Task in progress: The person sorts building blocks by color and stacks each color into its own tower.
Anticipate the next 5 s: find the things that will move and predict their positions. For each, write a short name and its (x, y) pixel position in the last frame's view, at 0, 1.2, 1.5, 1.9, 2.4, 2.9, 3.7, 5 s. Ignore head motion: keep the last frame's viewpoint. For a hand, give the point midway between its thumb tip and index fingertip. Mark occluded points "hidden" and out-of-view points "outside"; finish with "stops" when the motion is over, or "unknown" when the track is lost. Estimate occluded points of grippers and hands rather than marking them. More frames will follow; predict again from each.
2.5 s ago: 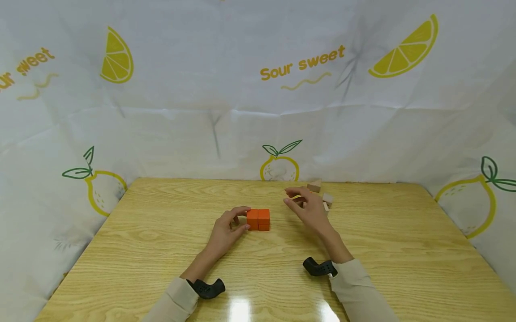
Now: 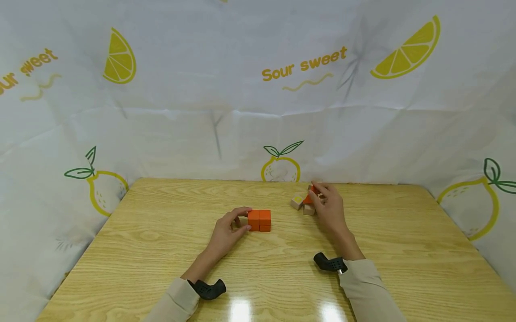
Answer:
orange triangular block: (310, 197) (304, 199) (303, 199) (306, 192) (288, 192) (269, 203) (259, 210) (259, 212)
right hand: (317, 188) (307, 195) (307, 197) (309, 191) (293, 193) (274, 205) (265, 209) (265, 213)

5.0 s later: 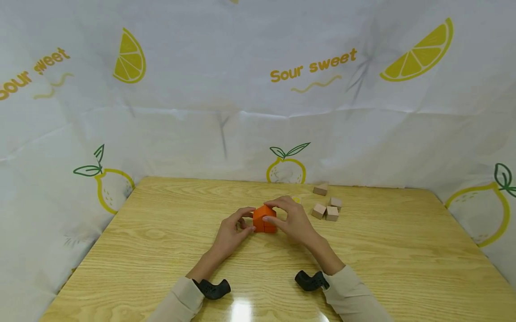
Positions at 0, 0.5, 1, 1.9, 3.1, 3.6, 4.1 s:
left hand: (261, 220) (261, 220) (262, 220) (261, 219) (254, 222) (281, 249) (304, 255)
right hand: (270, 214) (270, 214) (270, 214) (280, 206) (309, 212) (324, 226) (331, 225)

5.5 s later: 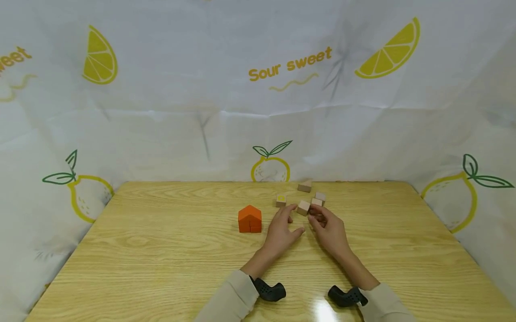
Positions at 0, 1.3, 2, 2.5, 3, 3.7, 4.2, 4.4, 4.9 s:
plain wooden cube: (303, 207) (299, 218) (299, 218) (294, 225) (287, 229) stops
left hand: (307, 218) (303, 217) (303, 217) (297, 224) (291, 228) stops
right hand: (316, 212) (309, 219) (310, 220) (305, 227) (298, 230) stops

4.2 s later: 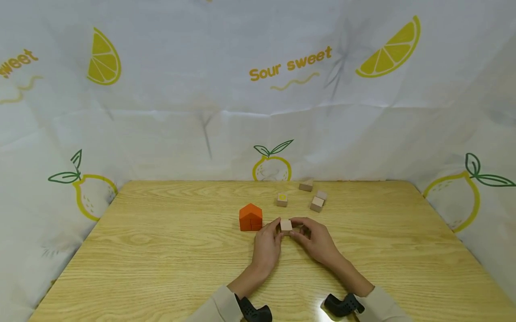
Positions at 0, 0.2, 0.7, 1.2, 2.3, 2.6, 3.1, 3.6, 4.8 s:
plain wooden cube: (317, 204) (317, 204) (317, 204) (317, 204) (317, 204) (316, 204) (314, 205) (314, 205) (305, 214)
right hand: (297, 229) (297, 228) (296, 228) (301, 223) (325, 205) (325, 204) (324, 206) (324, 206) (315, 214)

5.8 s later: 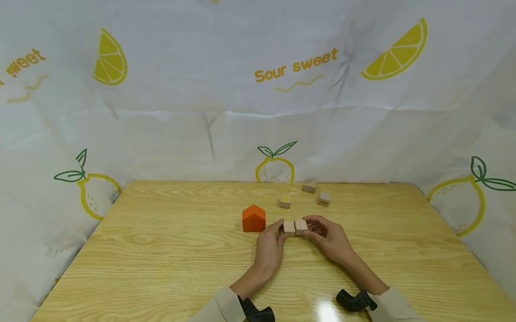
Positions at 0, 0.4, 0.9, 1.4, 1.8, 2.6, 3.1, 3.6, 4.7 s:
right hand: (311, 227) (310, 228) (309, 229) (309, 230) (309, 230) (312, 223) (330, 206) (336, 199) (332, 200)

